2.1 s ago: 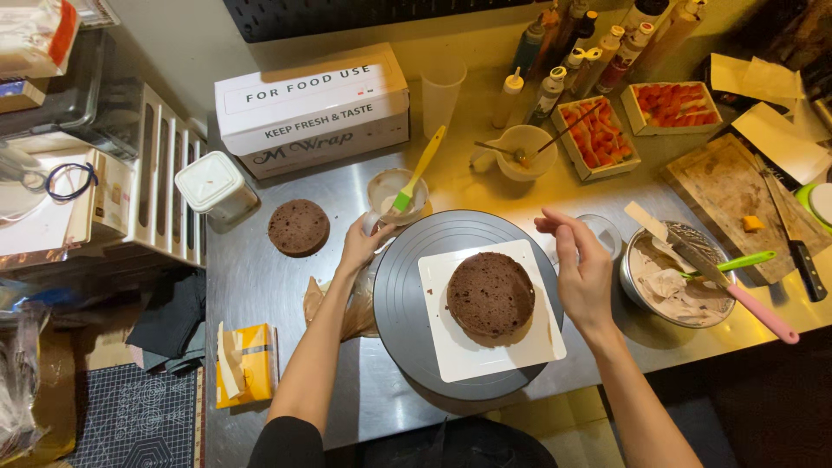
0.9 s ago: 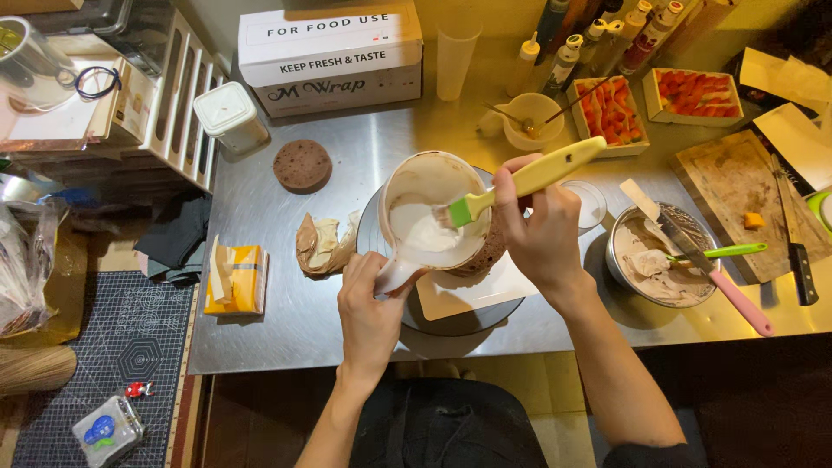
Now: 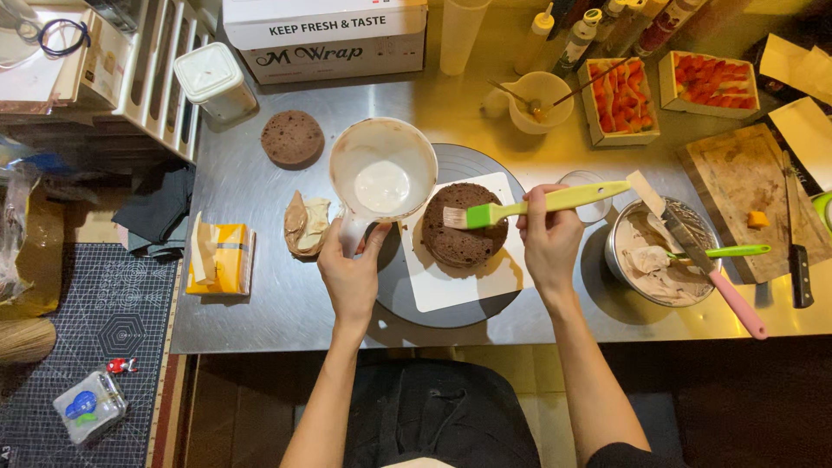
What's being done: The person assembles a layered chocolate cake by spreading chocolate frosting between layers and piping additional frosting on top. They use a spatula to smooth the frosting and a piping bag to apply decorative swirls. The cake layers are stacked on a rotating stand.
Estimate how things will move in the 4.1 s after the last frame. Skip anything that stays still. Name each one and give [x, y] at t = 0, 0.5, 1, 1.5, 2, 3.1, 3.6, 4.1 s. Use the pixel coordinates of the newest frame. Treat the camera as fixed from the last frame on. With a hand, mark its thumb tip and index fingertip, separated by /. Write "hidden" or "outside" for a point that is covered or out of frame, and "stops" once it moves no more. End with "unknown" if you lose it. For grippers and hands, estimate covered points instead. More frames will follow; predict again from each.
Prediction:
white plastic measuring cup of syrup: [382, 173] [384, 175] [383, 178] [367, 188] [377, 188] [359, 181] [397, 170] [353, 139]
yellow and green pastry brush: [533, 205] [560, 223] [533, 243] [543, 276] [555, 211] [509, 225] [481, 174] [525, 199]
left hand: [387, 224]/[366, 224] [387, 226]/[369, 224] [386, 230]/[368, 224] [372, 238]/[349, 225] [382, 240]/[366, 242] [361, 232]/[343, 222] [384, 227]/[357, 228] [351, 188]/[335, 194]
right hand: [539, 190]/[529, 199] [557, 209]/[552, 214] [520, 229]/[515, 234] [534, 260]/[529, 261] [550, 197]/[545, 204] [503, 204]/[496, 211] [459, 152]/[459, 160] [528, 175]/[515, 189]

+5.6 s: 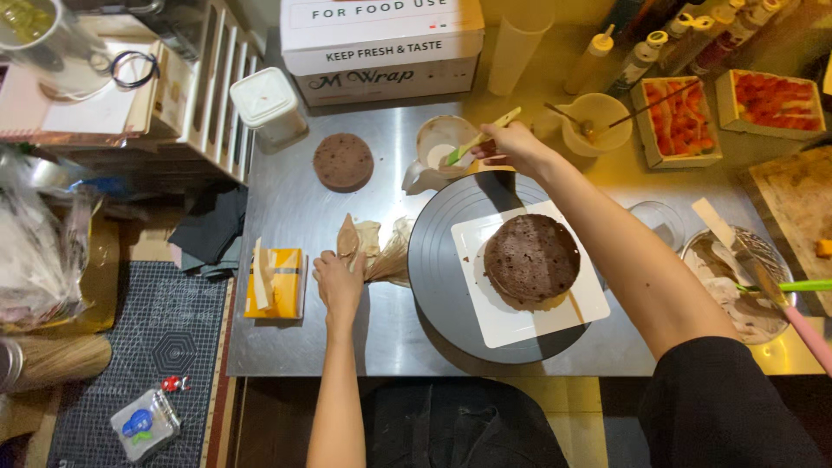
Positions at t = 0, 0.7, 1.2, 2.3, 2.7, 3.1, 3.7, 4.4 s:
clear piping bag with chocolate frosting: [370, 256] [449, 185] [606, 163] [625, 210] [634, 233] [621, 224] [630, 203] [635, 221]
left hand: [357, 255]/[330, 256] [388, 194]/[370, 184] [647, 17]/[653, 39] [700, 232]/[709, 205] [520, 320]/[522, 302] [431, 294]/[438, 280] [445, 289]/[453, 278] [460, 280]/[466, 270]
right hand: [484, 123]/[479, 135] [457, 207]/[437, 194] [583, 118]/[611, 168] [579, 175]/[569, 169] [598, 171]/[569, 211] [576, 176]/[557, 217] [600, 151]/[577, 187] [588, 172]/[570, 206]

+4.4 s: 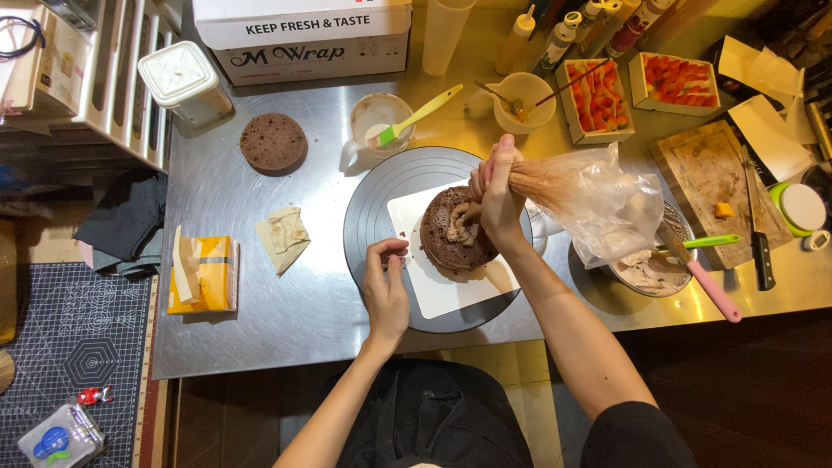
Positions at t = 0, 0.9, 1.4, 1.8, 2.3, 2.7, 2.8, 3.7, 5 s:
clear piping bag with chocolate frosting: [553, 187] [505, 121] [622, 116] [607, 224] [559, 284] [529, 304] [527, 305] [551, 334] [591, 319]
left hand: [394, 256]/[401, 246] [533, 219]/[484, 136] [646, 112]/[669, 84] [697, 281]/[687, 279] [636, 357]/[644, 352] [618, 382]/[633, 380] [609, 390]/[625, 390] [662, 430]/[664, 396] [714, 398]/[730, 363]
right hand: [511, 142]/[498, 177] [500, 143]/[512, 107] [557, 126]/[569, 78] [554, 191]/[570, 144] [519, 211]/[541, 152] [501, 221]/[527, 162] [500, 222]/[527, 163] [493, 216]/[514, 201] [509, 227]/[509, 223]

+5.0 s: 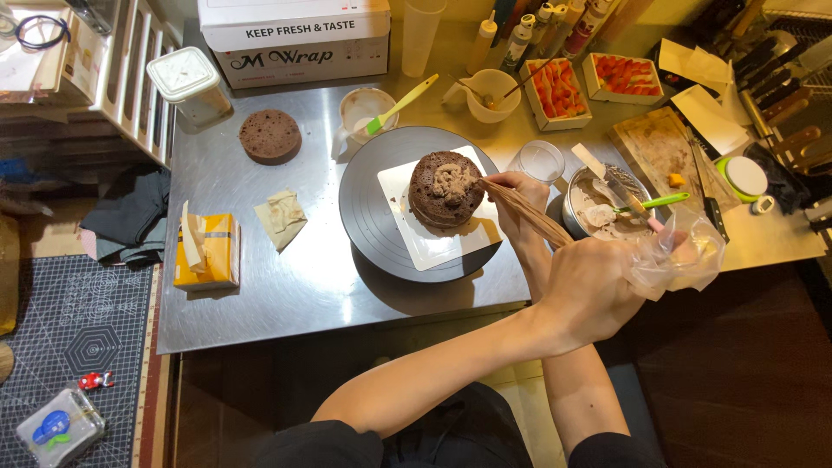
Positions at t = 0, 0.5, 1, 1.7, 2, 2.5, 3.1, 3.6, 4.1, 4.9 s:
clear piping bag with chocolate frosting: [566, 241] [570, 262] [795, 116] [529, 168] [514, 155] [469, 146] [536, 125] [573, 138] [583, 136] [484, 206]
round gray cake turntable: [420, 204] [420, 204] [420, 204] [422, 204] [412, 207] [356, 195] [349, 195] stops
layered chocolate cake on white square board: [446, 190] [446, 190] [446, 190] [430, 194] [420, 196] [368, 190] [367, 179] stops
left hand: [669, 271]/[677, 242] [667, 318]/[654, 290] [818, 192]/[795, 125] [316, 236]/[323, 238] [302, 220]/[315, 237] [252, 208]/[264, 230] [546, 148]/[516, 109] [557, 152]/[545, 151] [555, 168]/[540, 168] [446, 183]/[451, 195]
right hand: [488, 182]/[488, 178] [475, 200]/[477, 192] [737, 123]/[719, 106] [515, 189]/[518, 216] [501, 184]/[502, 210] [453, 174]/[452, 200] [529, 167]/[529, 151] [585, 148]/[571, 148] [583, 128]/[584, 121] [511, 214]/[501, 222]

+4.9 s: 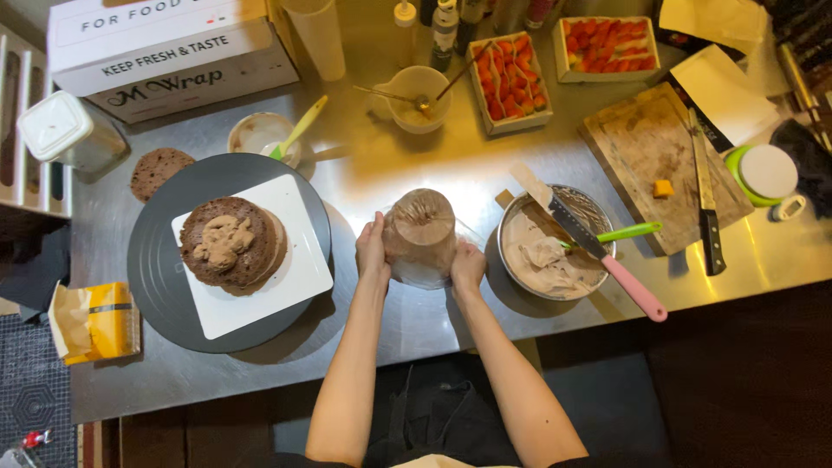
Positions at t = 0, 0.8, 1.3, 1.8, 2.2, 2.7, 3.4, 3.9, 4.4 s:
pink-handled icing spatula: [602, 255] [701, 180] [648, 171] [645, 179] stops
green silicone spatula: [610, 237] [610, 237] [610, 237] [598, 269] [616, 221] [579, 260] [591, 278] [599, 239] [569, 275]
steel bowl of chocolate frosting: [555, 244] [555, 244] [569, 252] [566, 247] [561, 247] [565, 250] [565, 250] [562, 254] [569, 255]
left hand: [377, 210]/[387, 221] [515, 287]/[510, 284] [507, 267]/[501, 264] [509, 268]/[498, 250] [508, 269]/[495, 247] [522, 285]/[505, 266] [527, 290]/[507, 271] [504, 273]/[497, 259] [520, 282]/[507, 263]
right hand: [461, 236]/[453, 242] [683, 272]/[700, 249] [648, 211]/[666, 200] [614, 275]/[638, 275] [654, 226]/[661, 225] [594, 253]/[607, 271] [604, 268]/[617, 285] [640, 252]/[625, 233] [581, 269]/[586, 285]

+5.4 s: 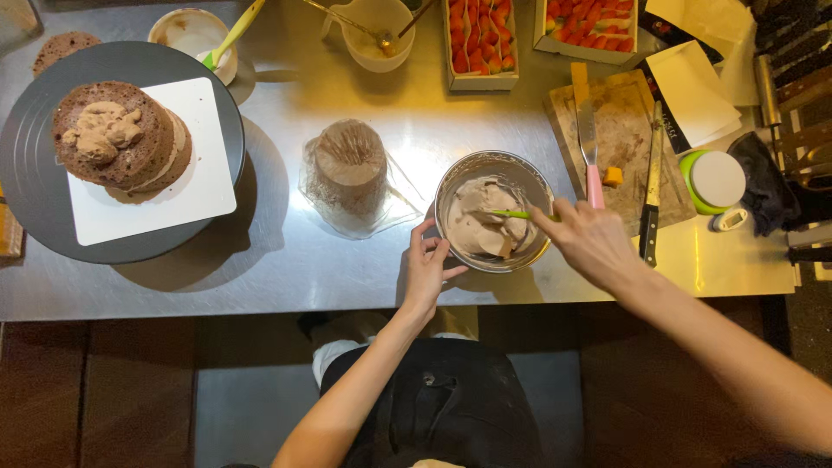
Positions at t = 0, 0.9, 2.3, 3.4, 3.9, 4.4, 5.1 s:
clear piping bag with chocolate frosting: [350, 174] [350, 174] [350, 174] [350, 174] [350, 174] [364, 189] [390, 165]
green silicone spatula: [516, 214] [512, 258] [541, 233] [413, 196] [523, 250] [554, 260] [554, 260]
steel bowl of chocolate frosting: [494, 212] [508, 208] [515, 200] stops
left hand: [444, 239]/[436, 219] [471, 251]/[456, 230] [448, 241]/[494, 268] [308, 224]/[312, 220] [302, 201]/[314, 201] [321, 223]/[334, 225] [321, 145]/[348, 130]
right hand: [561, 229]/[536, 208] [526, 275]/[518, 264] [570, 246]/[560, 234] [419, 214]/[418, 200] [523, 259]/[533, 262] [412, 216]/[378, 218] [468, 160]/[437, 147]

